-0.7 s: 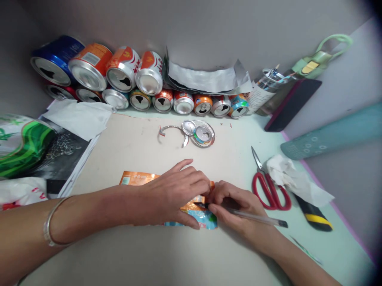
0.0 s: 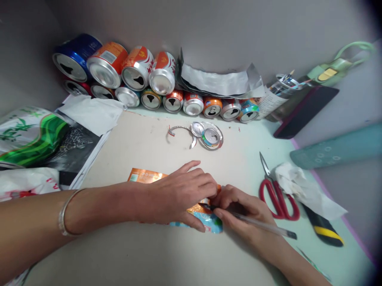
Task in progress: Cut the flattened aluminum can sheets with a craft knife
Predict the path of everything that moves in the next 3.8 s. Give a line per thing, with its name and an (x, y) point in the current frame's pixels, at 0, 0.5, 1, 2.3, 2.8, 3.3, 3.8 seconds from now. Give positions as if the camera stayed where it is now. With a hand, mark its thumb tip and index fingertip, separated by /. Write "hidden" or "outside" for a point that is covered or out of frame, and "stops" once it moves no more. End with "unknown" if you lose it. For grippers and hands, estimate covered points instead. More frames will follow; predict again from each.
flattened aluminum can sheet: (175, 200) (176, 200) (174, 199) (189, 211) (201, 221) (193, 204) (183, 213)
clear pen with black grip: (247, 219) (246, 221) (265, 202) (289, 232) (279, 205) (273, 200) (266, 206)
left hand: (209, 233)/(209, 204) (209, 234)/(212, 204) (206, 233)/(211, 201) (224, 245)/(216, 208) (221, 193)/(214, 189) (188, 187)/(208, 174) (204, 201)/(213, 170)
right hand: (214, 207)/(225, 218) (211, 208)/(224, 219) (246, 191)/(241, 191) (253, 230)/(228, 202) (248, 184)/(237, 195) (245, 185)/(232, 182) (239, 196)/(223, 186)

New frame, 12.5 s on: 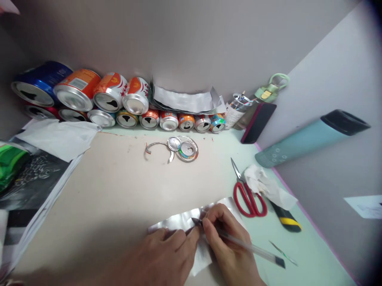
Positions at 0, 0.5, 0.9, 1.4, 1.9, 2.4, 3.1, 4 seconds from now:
clear pen with black grip: (237, 241) (241, 242) (242, 243) (246, 242) (249, 242) (252, 245) stops
right hand: (205, 215)/(209, 232) (208, 216)/(214, 233) (210, 216)/(213, 233) (215, 215)/(219, 233) (216, 216)/(220, 233) (218, 216)/(221, 233) stops

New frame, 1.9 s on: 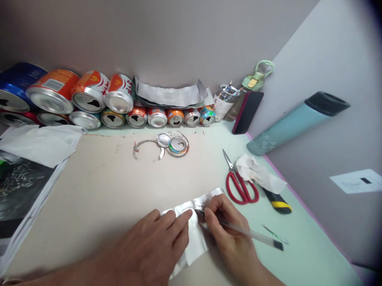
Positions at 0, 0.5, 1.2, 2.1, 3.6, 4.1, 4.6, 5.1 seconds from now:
clear pen with black grip: (238, 228) (241, 230) (242, 232) (243, 231) (241, 235) stops
left hand: (174, 255)/(189, 229) (170, 268)/(191, 225) (169, 277)/(190, 226) (167, 280)/(190, 228) (168, 283)/(190, 225) (168, 285)/(188, 229) (166, 282)/(189, 228) (167, 277)/(190, 225)

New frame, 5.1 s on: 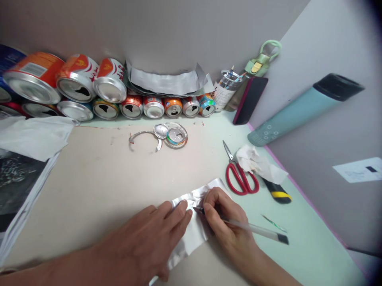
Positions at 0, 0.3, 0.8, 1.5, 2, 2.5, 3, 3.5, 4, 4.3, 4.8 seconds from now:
flattened aluminum can sheet: (189, 226) (189, 226) (187, 224) (174, 217) (182, 220) (184, 222) (185, 223) (184, 224) (183, 226) stops
clear pen with black grip: (241, 224) (239, 224) (244, 211) (231, 235) (244, 203) (232, 209) (231, 212) (230, 217) (230, 220) stops
left hand: (166, 265)/(189, 216) (163, 264)/(188, 219) (166, 271)/(189, 215) (149, 228)/(171, 209) (170, 260)/(180, 206) (164, 270)/(180, 211) (157, 275)/(180, 211) (162, 279)/(181, 211) (159, 276)/(179, 211) (160, 277)/(179, 210) (160, 279)/(180, 211)
right hand: (207, 201)/(212, 217) (206, 200)/(211, 216) (210, 194)/(216, 210) (205, 257)/(211, 252) (209, 190)/(215, 204) (201, 192)/(205, 204) (199, 193)/(204, 206) (197, 198)/(203, 211) (196, 205)/(203, 218) (196, 208)/(204, 219) (196, 209)/(206, 221)

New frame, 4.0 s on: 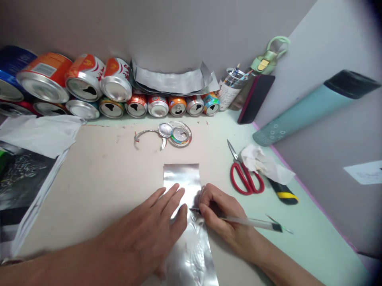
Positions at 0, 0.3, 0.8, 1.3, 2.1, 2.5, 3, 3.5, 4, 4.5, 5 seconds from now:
clear pen with black grip: (236, 219) (237, 220) (237, 220) (236, 220) (238, 218) (237, 220) (238, 223) (236, 220) (237, 223) (247, 204) (241, 210)
right hand: (201, 204)/(208, 216) (201, 206)/(209, 218) (201, 208)/(211, 220) (201, 202)/(209, 215) (204, 195)/(209, 207) (202, 200)/(209, 212) (201, 208)/(211, 220) (202, 203)/(210, 215) (202, 197)/(209, 210) (214, 187)/(219, 201) (210, 193)/(216, 205)

